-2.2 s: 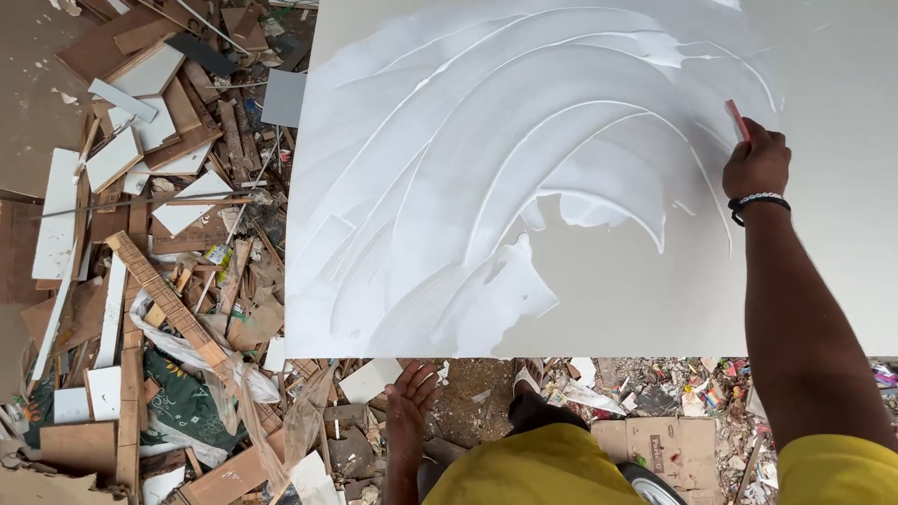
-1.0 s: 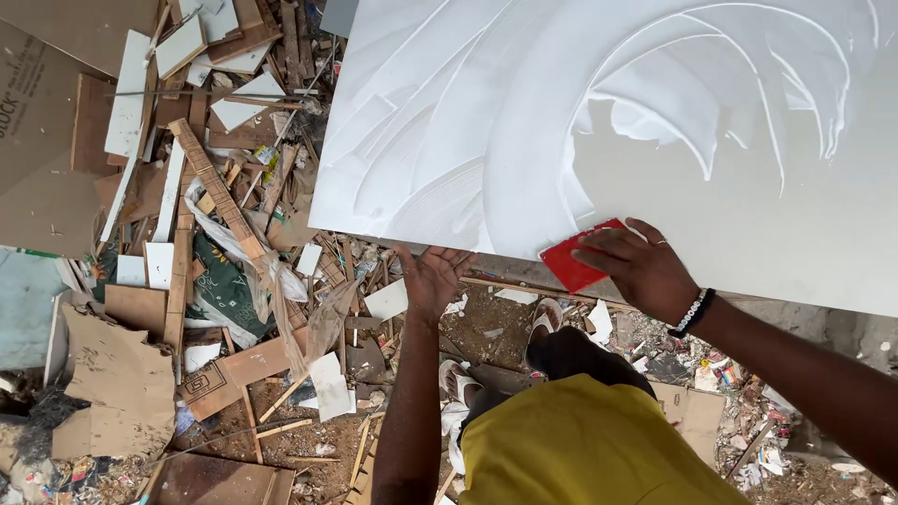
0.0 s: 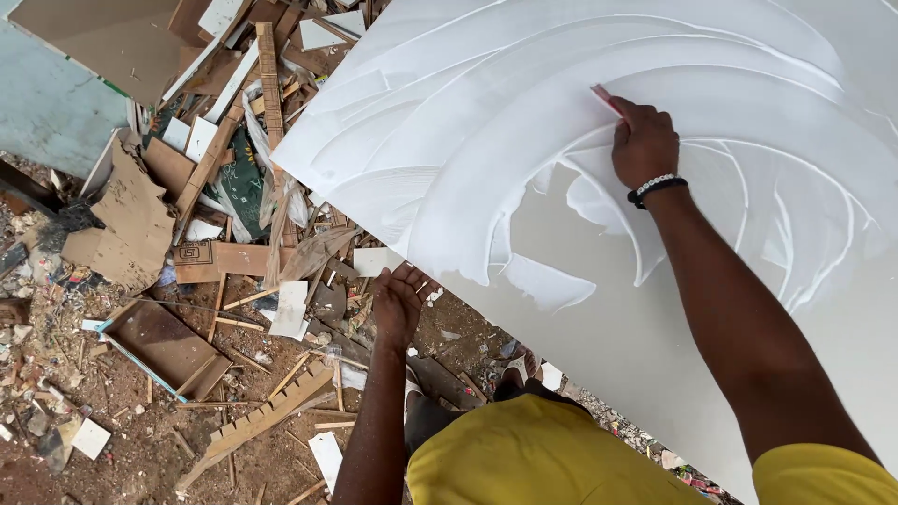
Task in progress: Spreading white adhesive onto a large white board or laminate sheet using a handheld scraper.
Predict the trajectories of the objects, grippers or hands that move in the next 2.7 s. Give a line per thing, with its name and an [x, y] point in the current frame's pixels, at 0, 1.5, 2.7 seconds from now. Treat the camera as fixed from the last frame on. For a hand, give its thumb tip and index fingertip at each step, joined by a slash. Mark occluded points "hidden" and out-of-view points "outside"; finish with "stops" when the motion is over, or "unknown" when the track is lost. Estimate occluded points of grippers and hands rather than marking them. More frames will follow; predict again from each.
red plastic scraper: [609, 102] [464, 354] [637, 395]
left hand: [383, 265]/[420, 255] [357, 378]/[383, 380] [437, 380]/[449, 377]
right hand: [623, 125]/[616, 99] [492, 378]/[452, 352] [674, 416]/[642, 392]

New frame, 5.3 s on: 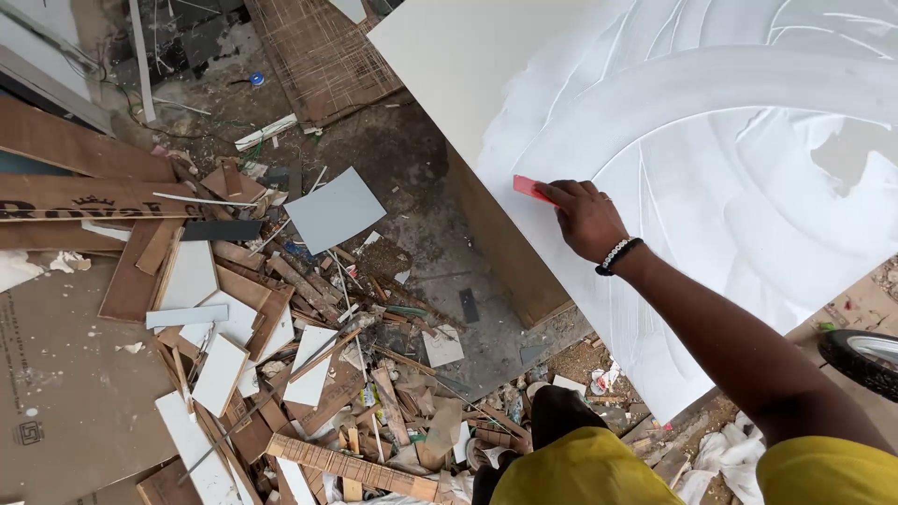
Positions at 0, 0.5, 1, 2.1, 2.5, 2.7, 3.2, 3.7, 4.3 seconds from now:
red plastic scraper: [535, 189] [750, 176] [782, 93] outside outside [672, 62] [748, 63] outside [706, 103]
right hand: [564, 210]/[543, 184] [755, 204]/[757, 178] [769, 123]/[783, 102] outside outside [652, 79]/[668, 76] [726, 78]/[743, 76] outside [673, 114]/[697, 116]

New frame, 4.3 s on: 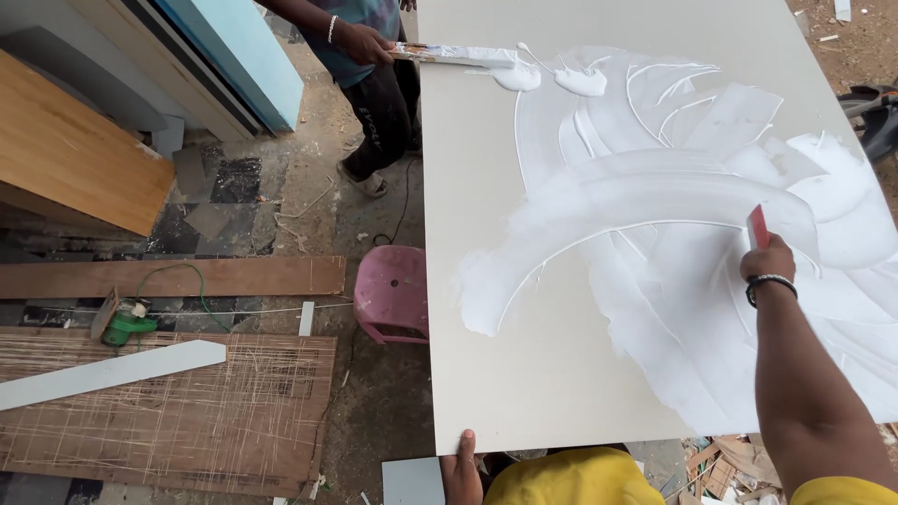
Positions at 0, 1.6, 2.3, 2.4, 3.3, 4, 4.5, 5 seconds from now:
red plastic scraper: [758, 229] [475, 295] [838, 210] [803, 163] [472, 262] [840, 268] [685, 115] [477, 159]
left hand: [465, 430]/[458, 422] [460, 432]/[458, 429] [434, 459]/[435, 457] unknown
right hand: [754, 255]/[756, 237] [505, 300]/[482, 291] [825, 229]/[831, 223] [780, 185]/[788, 189] [503, 264]/[482, 261] [835, 294]/[831, 279] [679, 138]/[688, 129] [488, 176]/[481, 170]

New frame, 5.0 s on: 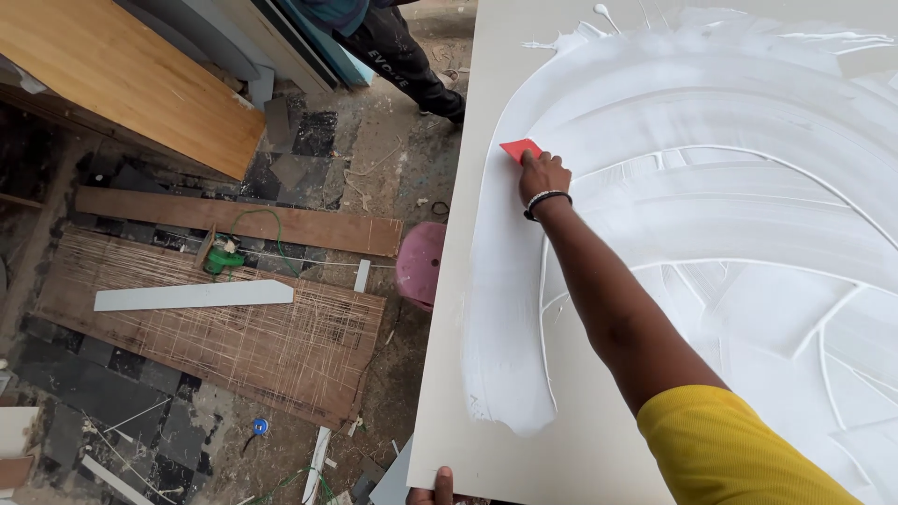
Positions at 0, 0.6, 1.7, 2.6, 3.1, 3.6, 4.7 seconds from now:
red plastic scraper: [522, 151] [486, 355] [634, 134] [556, 470] outside [474, 253] outside
left hand: [441, 465]/[438, 451] [461, 457]/[477, 456] [449, 464]/[457, 457] [456, 456]/[472, 452] [450, 457]/[458, 451] [453, 461]/[468, 461] [438, 463]/[454, 446]
right hand: [532, 172]/[526, 163] [501, 384]/[484, 357] [641, 164]/[638, 145] [598, 488]/[577, 453] [880, 296]/[891, 282] [495, 270]/[483, 253] outside

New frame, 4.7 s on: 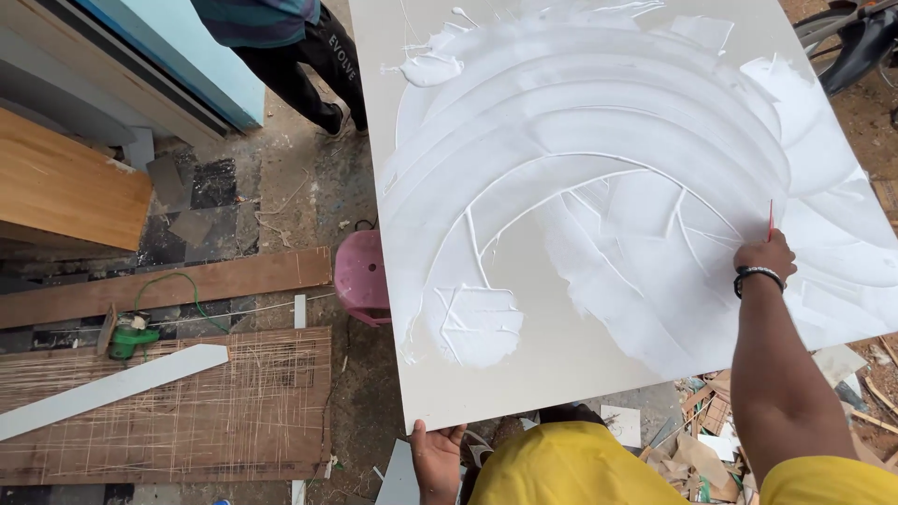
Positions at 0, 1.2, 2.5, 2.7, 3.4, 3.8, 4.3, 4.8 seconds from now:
red plastic scraper: [770, 222] [446, 419] [383, 423] [400, 461] [700, 213] [460, 299] [490, 365] [432, 378]
left hand: [421, 418]/[431, 402] [417, 400]/[447, 379] [446, 378]/[469, 361] [457, 379]/[480, 371] [442, 376]/[474, 356] [421, 384]/[451, 359] [440, 380]/[472, 362] [449, 375]/[475, 365]
right hand: [753, 245]/[770, 226] [484, 438]/[450, 411] [426, 436]/[386, 416] [450, 469]/[406, 446] [700, 233]/[702, 210] [486, 310]/[467, 294] [507, 398]/[492, 370] [458, 403]/[446, 371]

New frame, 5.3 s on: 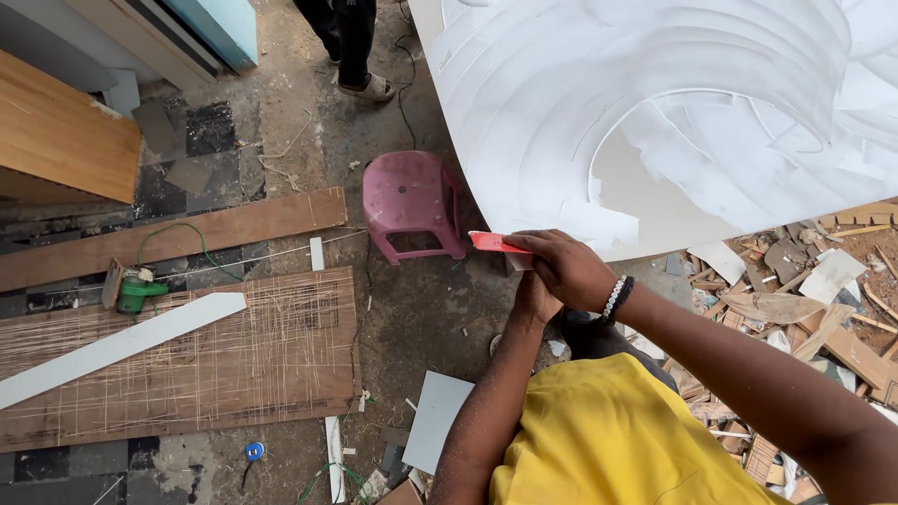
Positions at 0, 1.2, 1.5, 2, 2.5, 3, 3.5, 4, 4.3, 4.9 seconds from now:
red plastic scraper: [498, 243] [527, 216] [511, 308] [774, 73] [582, 127] [637, 203] [803, 80] [610, 226] [667, 208] [854, 93]
left hand: [534, 249]/[556, 238] [529, 254]/[558, 243] [532, 265]/[559, 266] [525, 276]/[551, 259] [520, 307]/[560, 267] [518, 303]/[564, 267] [521, 299]/[560, 275] [531, 305]/[564, 279] [535, 311]/[564, 283] [553, 305]/[564, 276]
right hand: [537, 265]/[509, 237] [556, 241]/[535, 220] [561, 305]/[525, 280] [778, 93]/[769, 73] [613, 141]/[591, 123] [667, 226]/[640, 204] [798, 100]/[792, 84] [645, 231]/[620, 213] [696, 232]/[669, 215] [855, 110]/[842, 114]

